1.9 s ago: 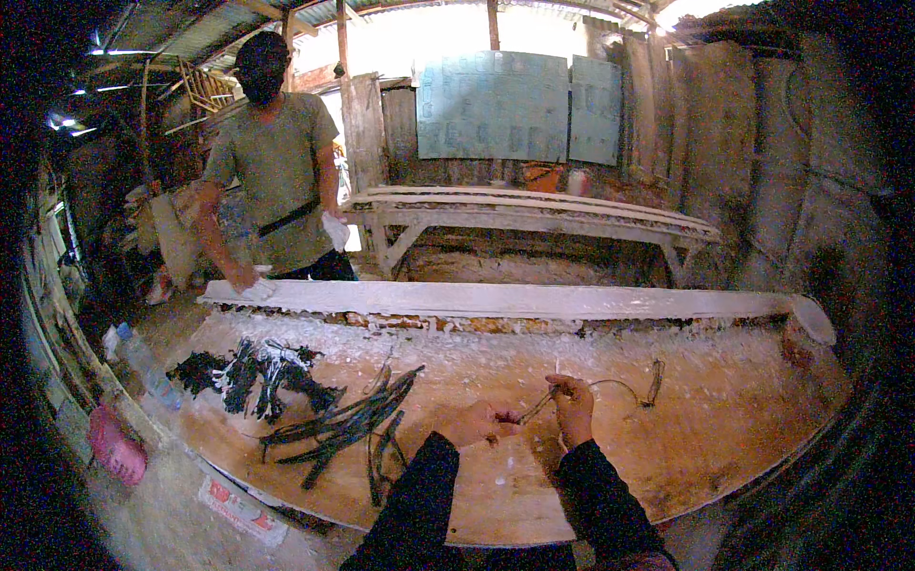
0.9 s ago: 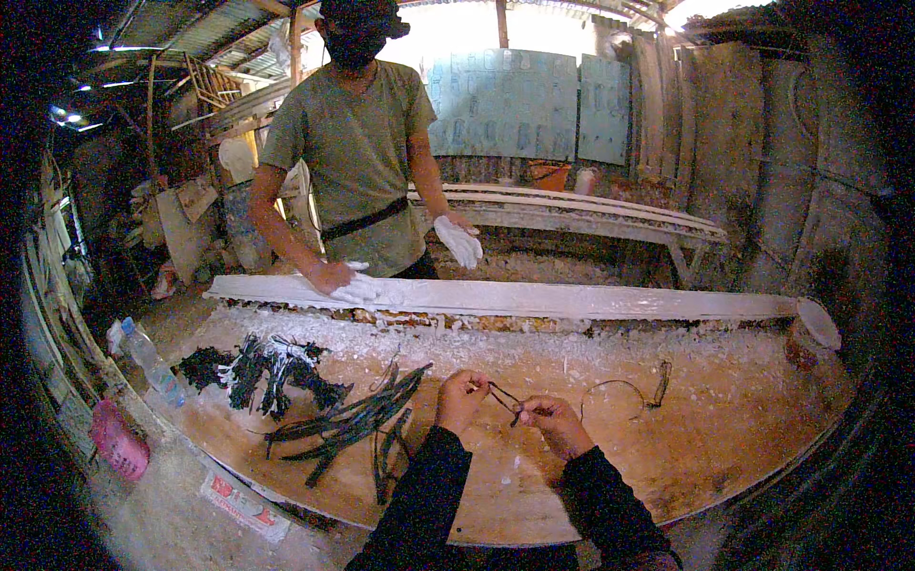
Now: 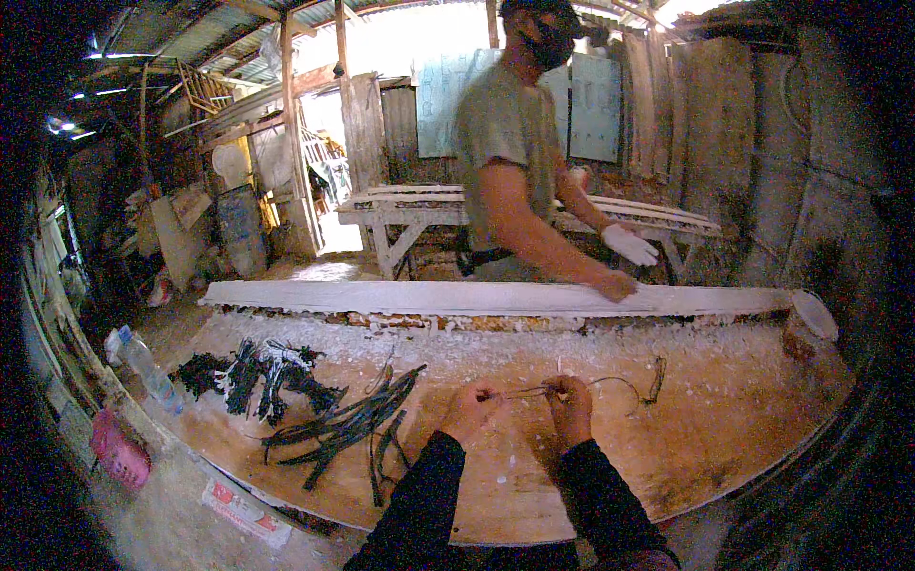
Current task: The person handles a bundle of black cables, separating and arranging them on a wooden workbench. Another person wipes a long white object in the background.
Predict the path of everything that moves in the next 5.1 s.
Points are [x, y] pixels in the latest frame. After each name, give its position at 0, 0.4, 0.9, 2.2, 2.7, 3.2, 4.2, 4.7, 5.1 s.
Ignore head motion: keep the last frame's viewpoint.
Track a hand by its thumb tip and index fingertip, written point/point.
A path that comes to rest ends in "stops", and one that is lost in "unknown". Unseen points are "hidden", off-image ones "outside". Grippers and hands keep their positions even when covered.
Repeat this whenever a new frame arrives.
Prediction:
thin black cable strip: [522, 393] [485, 398] [510, 395] [497, 394] [525, 399] [513, 394] [499, 397] [538, 402] [542, 404]
left hand: [503, 399]/[498, 400] [467, 379]/[464, 378] [489, 396]/[487, 395] [477, 387]/[473, 384] [506, 413]/[502, 413] [497, 400]/[488, 403] [485, 393]/[483, 387] [520, 420]/[525, 417] [522, 415]/[528, 414]
right hand: [547, 392]/[551, 386] [512, 419]/[507, 417] [532, 401]/[539, 399] [522, 411]/[522, 410] [548, 390]/[555, 389] [539, 394]/[543, 389] [518, 416]/[518, 415] [554, 391]/[558, 388] [554, 387]/[555, 383]

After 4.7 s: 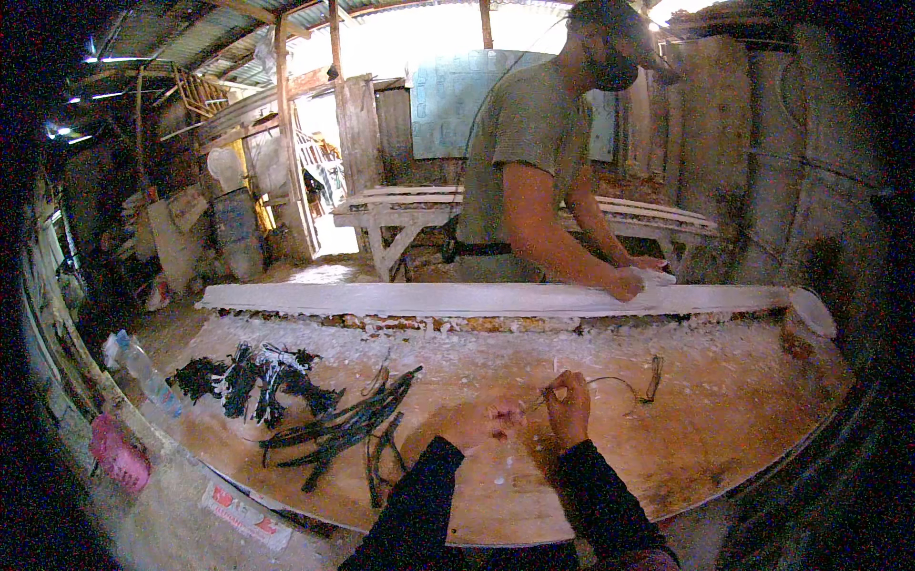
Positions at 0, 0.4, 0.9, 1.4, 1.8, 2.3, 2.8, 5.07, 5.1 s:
thin black cable strip: [535, 403] [538, 404] [489, 394] [469, 414] [471, 399] [477, 391] [483, 394] [495, 402] [495, 398]
left hand: [517, 421]/[522, 418] [519, 415]/[525, 415] [461, 382]/[461, 384] [443, 377]/[444, 379] [442, 373]/[445, 376] [443, 370]/[447, 374] [450, 371]/[452, 374] [338, 431]/[337, 423] [335, 426]/[335, 420]
right hand: [550, 392]/[555, 388] [551, 387]/[551, 384] [517, 414]/[517, 413] [486, 436]/[485, 431] [490, 429]/[490, 420] [506, 417]/[505, 394] [501, 420]/[501, 417] [517, 414]/[522, 415] [516, 414]/[522, 414]

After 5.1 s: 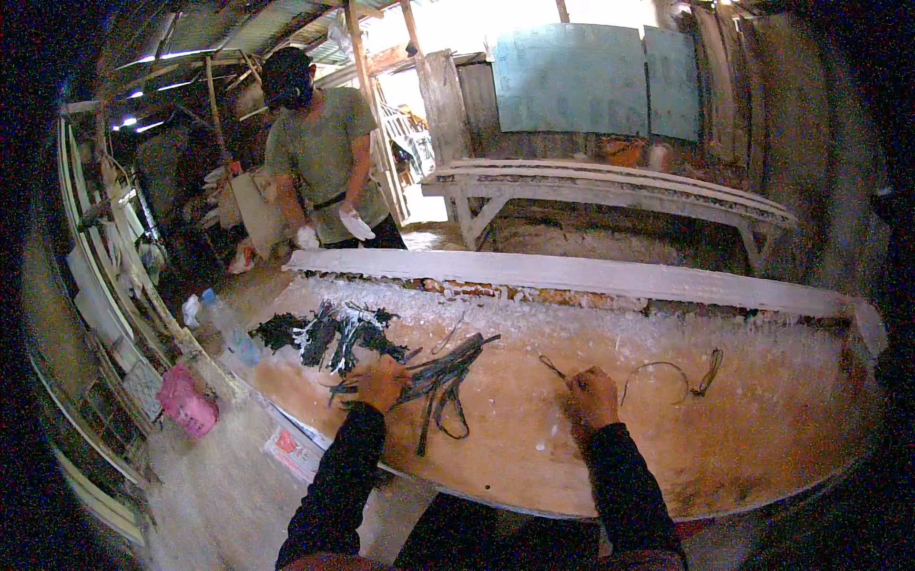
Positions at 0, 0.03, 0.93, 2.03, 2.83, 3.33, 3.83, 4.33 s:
black cable strip: [407, 374] [407, 370] [555, 364] [600, 341] [569, 331] [561, 331] [561, 343] [557, 344]
left hand: [404, 381]/[405, 374] [403, 376]/[404, 370] [550, 363]/[558, 353] [539, 359]/[538, 356] [564, 358]/[566, 358] [561, 356]/[563, 352] [566, 359]/[567, 367] [566, 361]/[565, 368]
right hand: [571, 383]/[577, 385] [571, 383]/[576, 384] [586, 359]/[564, 375] [655, 337]/[661, 320] [573, 375]/[572, 369] [564, 382]/[566, 380] [571, 375]/[570, 375] [570, 373]/[571, 366]

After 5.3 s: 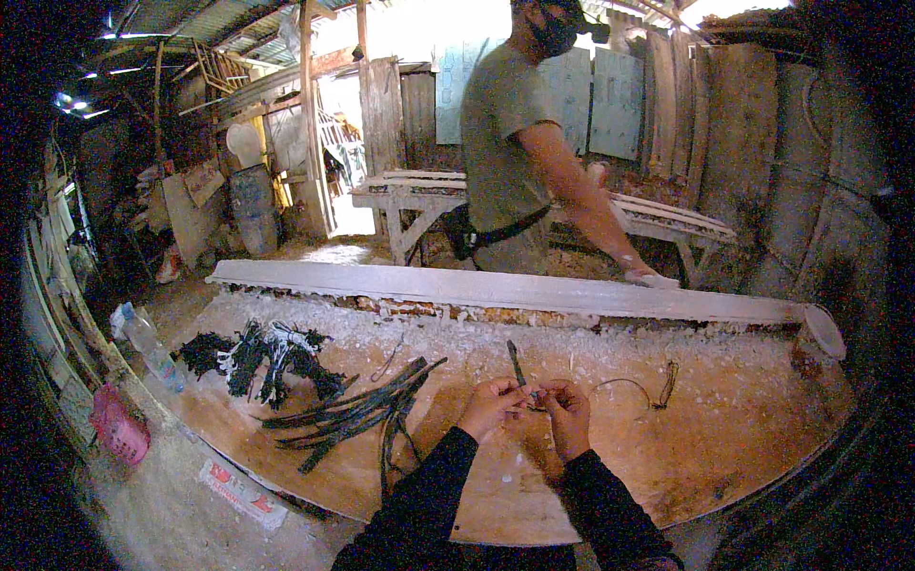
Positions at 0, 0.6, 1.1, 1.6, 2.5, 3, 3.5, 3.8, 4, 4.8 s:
black cable strip: [518, 367] [516, 361] [506, 357] [515, 353] [536, 350] [520, 358] [517, 343] [529, 349] [544, 354] [542, 371]

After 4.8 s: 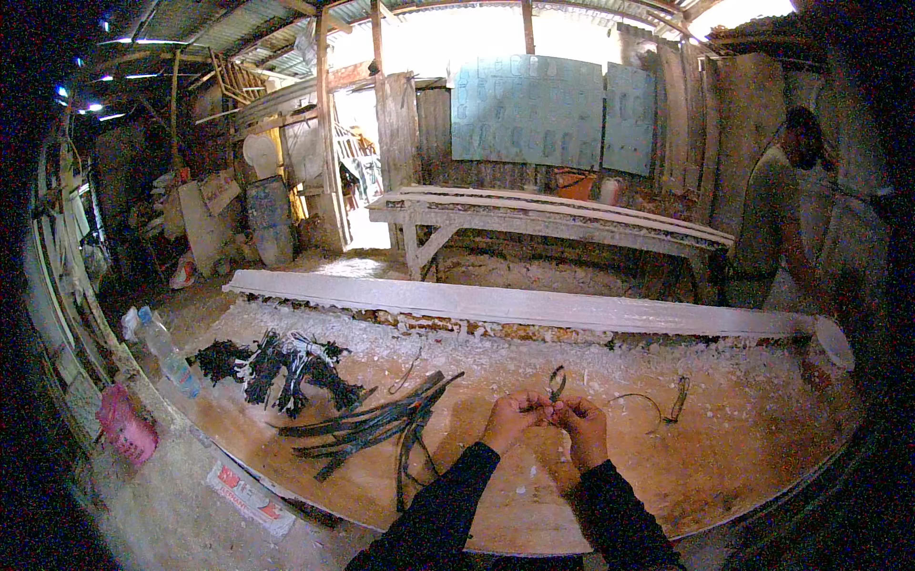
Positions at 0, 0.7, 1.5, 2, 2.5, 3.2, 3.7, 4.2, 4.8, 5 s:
black cable strip: [556, 385] [560, 384] [567, 382] [572, 393] [580, 389] [580, 389] [557, 409] [548, 412] stops
left hand: [548, 408]/[548, 403] [549, 407]/[546, 398] [548, 405]/[547, 401] [544, 407]/[546, 405] [545, 410]/[549, 404] [547, 405]/[548, 399] [550, 407]/[547, 393] [549, 412]/[536, 390] stops

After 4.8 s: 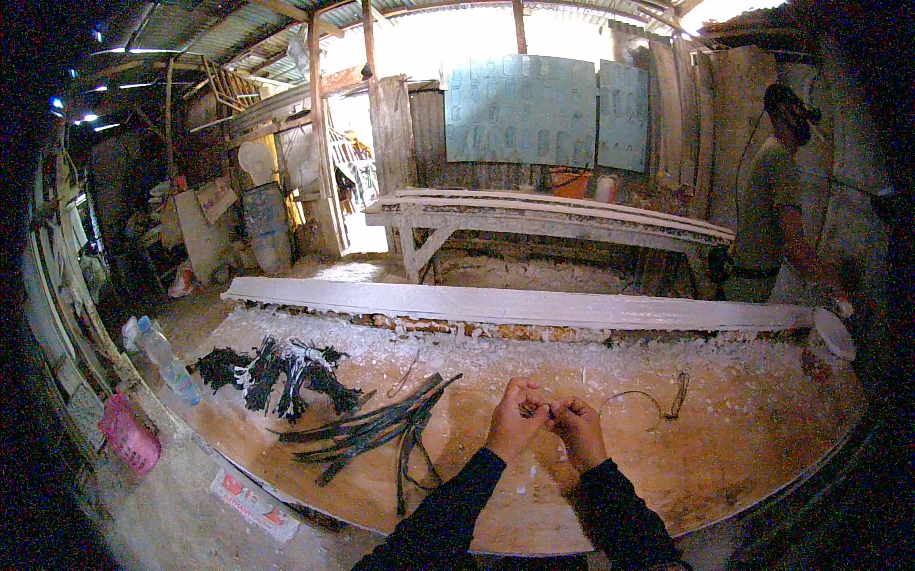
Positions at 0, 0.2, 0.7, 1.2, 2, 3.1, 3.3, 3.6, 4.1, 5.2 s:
black cable strip: [548, 411] [548, 410] [552, 409] [576, 393] [573, 389] [549, 405] [546, 404] [550, 407] stops
left hand: [547, 407]/[535, 387] [549, 410]/[537, 387] [552, 409]/[538, 386] [546, 403]/[533, 382] [547, 409]/[542, 387] [547, 405]/[546, 398] [544, 407]/[544, 400] [545, 408]/[545, 402] [548, 408]/[546, 402] [548, 409]/[549, 413]

